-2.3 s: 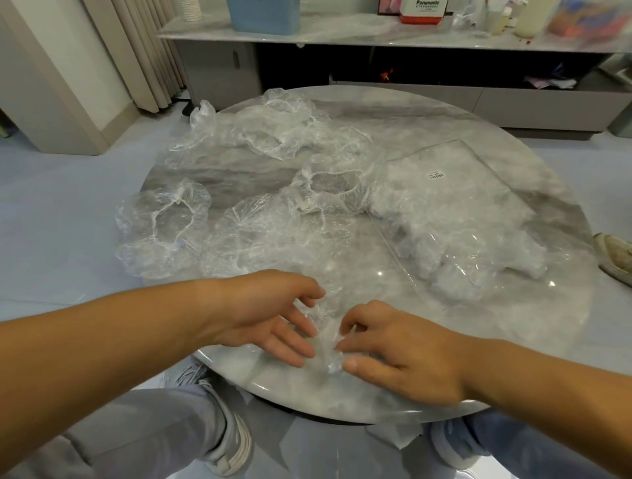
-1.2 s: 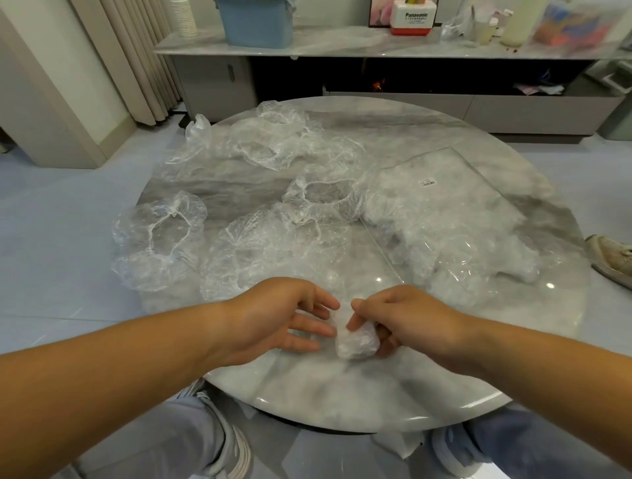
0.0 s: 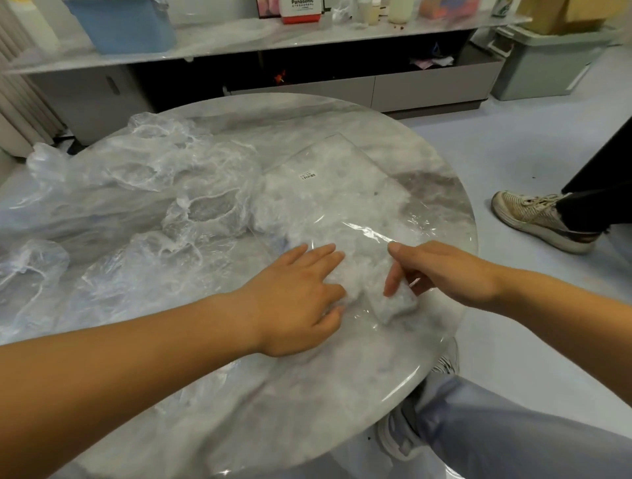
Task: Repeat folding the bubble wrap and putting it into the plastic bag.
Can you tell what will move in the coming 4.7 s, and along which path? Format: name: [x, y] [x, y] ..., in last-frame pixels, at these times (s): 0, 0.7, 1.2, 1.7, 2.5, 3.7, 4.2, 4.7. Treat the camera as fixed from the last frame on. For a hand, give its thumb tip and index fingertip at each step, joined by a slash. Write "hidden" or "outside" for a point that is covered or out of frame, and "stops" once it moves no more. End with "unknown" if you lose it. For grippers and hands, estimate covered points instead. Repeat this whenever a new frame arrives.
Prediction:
clear crinkled plastic cap: [393, 298] [361, 253] hidden hidden hidden hidden hidden hidden
clear crinkled plastic cap: hidden hidden hidden hidden [169, 330] [144, 374] [148, 366] [177, 364]
clear plastic bag with label: [336, 212] [324, 207] [320, 216] stops
left hand: [347, 300]/[343, 297] [349, 311]/[353, 261] [350, 315]/[361, 266] [249, 305]/[252, 292] [128, 332]/[153, 322] [108, 401]/[145, 372] [131, 397]/[168, 375] [141, 403]/[179, 377]
right hand: [384, 239]/[383, 292] [392, 208]/[366, 238] [393, 221]/[387, 240] [302, 240]/[305, 260] [209, 399]/[219, 381] [198, 407]/[176, 376] [176, 390]/[192, 379] [177, 302]/[184, 331]

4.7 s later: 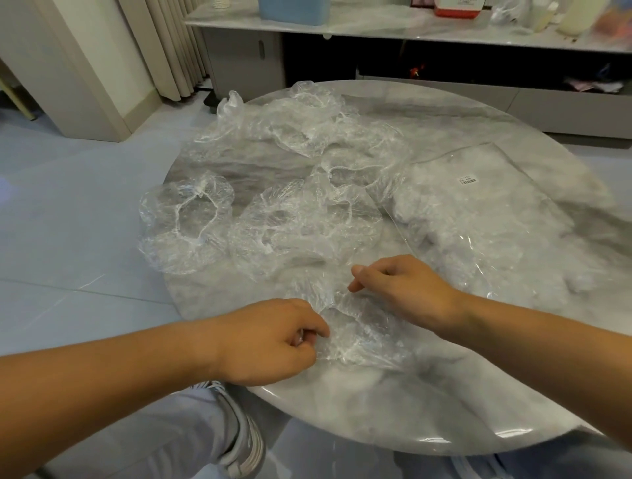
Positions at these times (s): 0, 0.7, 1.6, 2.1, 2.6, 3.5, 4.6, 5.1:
clear crinkled plastic cap: [351, 321] [350, 322] [335, 327] [318, 320] [320, 321] [378, 337] [344, 332] [362, 317]
left hand: [314, 343]/[336, 332] [312, 330]/[335, 325] [305, 326]/[303, 326] [289, 306]/[294, 317] [293, 291]/[304, 306] [326, 265]/[344, 301] [327, 269]/[326, 297] [343, 281]/[356, 308]
right hand: [353, 265]/[348, 292] [366, 280]/[350, 291] [378, 380]/[353, 337] [345, 378]/[330, 346] [353, 378]/[339, 349] [383, 303]/[383, 288] [352, 365]/[333, 345] [375, 333]/[362, 341]

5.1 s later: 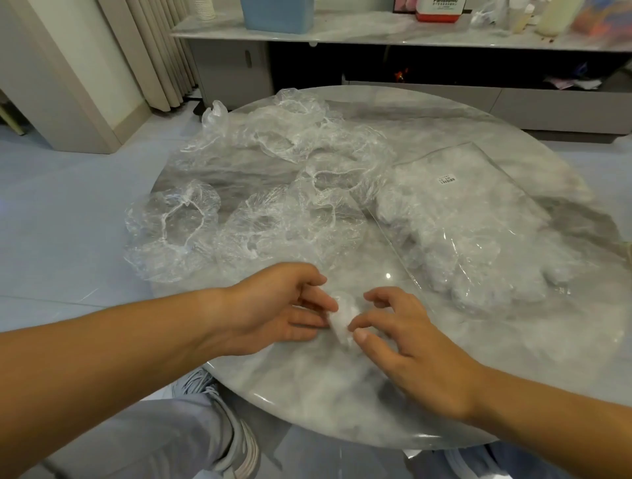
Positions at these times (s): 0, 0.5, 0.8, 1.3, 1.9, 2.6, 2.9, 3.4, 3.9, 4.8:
clear crinkled plastic cap: [344, 316] [464, 234] [550, 225] [519, 311] [494, 271] hidden hidden hidden hidden hidden
clear crinkled plastic cap: [323, 219] [323, 219] [323, 219] [323, 219] [323, 219] [323, 219] [323, 219] [323, 219] [327, 252] [343, 302]
clear plastic bag with label: [467, 223] [467, 223] [467, 223] [482, 218] [468, 208] [458, 214] stops
left hand: [324, 282]/[338, 308] [405, 202]/[416, 212] [527, 226]/[545, 241] [526, 328]/[501, 283] [511, 337]/[506, 281] [494, 323]/[497, 283] [464, 295]/[466, 254] [289, 296]/[291, 283] [274, 298]/[269, 253] [310, 356]/[312, 345]
right hand: [355, 331]/[345, 340] [482, 219]/[458, 229] [605, 201]/[563, 222] [560, 259]/[523, 307] [556, 225]/[488, 256] [567, 235]/[525, 246] [551, 247]/[539, 278] [307, 289]/[302, 273] [354, 313]/[345, 306] [372, 388]/[367, 349]

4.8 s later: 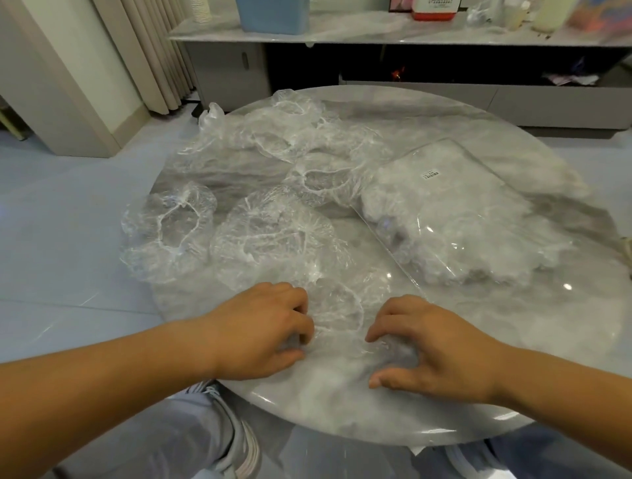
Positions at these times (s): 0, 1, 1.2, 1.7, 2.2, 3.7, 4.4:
clear crinkled plastic cap: [341, 301] [333, 315] [334, 319] [340, 330] [329, 343] [364, 352] [345, 360]
left hand: [308, 355]/[310, 344] [322, 320]/[297, 309] [311, 319]/[292, 285] [319, 322]/[323, 253] [311, 342]/[316, 320] [336, 300]/[343, 335] [333, 297]/[343, 328]
right hand: [369, 385]/[364, 347] [348, 315]/[360, 313] [338, 311]/[357, 257] [338, 312]/[346, 312] [347, 378]/[338, 357] [363, 308]/[366, 299] [337, 301]/[323, 336]

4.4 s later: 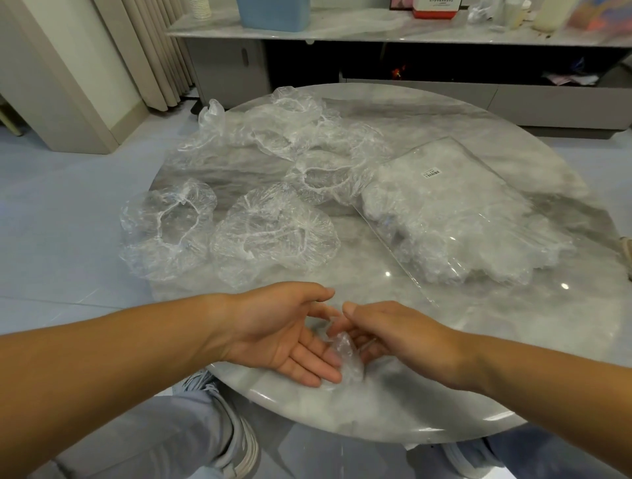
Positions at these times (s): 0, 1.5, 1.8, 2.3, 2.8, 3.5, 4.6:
clear crinkled plastic cap: [345, 358] [535, 281] [506, 315] [466, 268] hidden hidden hidden
clear crinkled plastic cap: [275, 240] [275, 240] [275, 240] [275, 240] [275, 240] [275, 240] [340, 297]
left hand: [334, 295]/[344, 326] [492, 305]/[479, 310] [493, 324]/[474, 267] [491, 339]/[484, 277] [478, 330]/[478, 275] [297, 300]/[283, 295] [325, 326]/[312, 291]
right hand: [338, 299]/[324, 334] [563, 212]/[521, 268] [546, 253]/[496, 303] [518, 227]/[453, 253] [554, 255]/[503, 267] [339, 269]/[331, 294] [347, 338]/[362, 328]

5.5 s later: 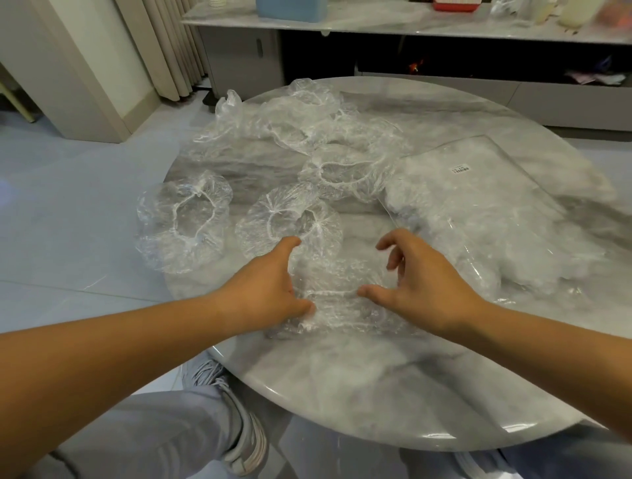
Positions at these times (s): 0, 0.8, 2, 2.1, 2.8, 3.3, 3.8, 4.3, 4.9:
clear crinkled plastic cap: [338, 296] [342, 324] [318, 326] [317, 327] [358, 343] [374, 363] [365, 351] [353, 331] [348, 326]
left hand: [316, 307]/[304, 243] [332, 310]/[328, 297] [315, 297]/[273, 287] [317, 299]/[279, 293] [347, 313]/[344, 318] [366, 280]/[368, 324] [364, 273]/[362, 325] [350, 273]/[339, 309] [371, 282]/[362, 314]
right hand: [356, 290]/[373, 251] [352, 321]/[356, 309] [349, 396]/[340, 350] [349, 397]/[340, 351] [375, 353]/[360, 336] [382, 337]/[400, 333] [378, 284]/[380, 297] [365, 381]/[344, 348] [374, 411]/[343, 355]

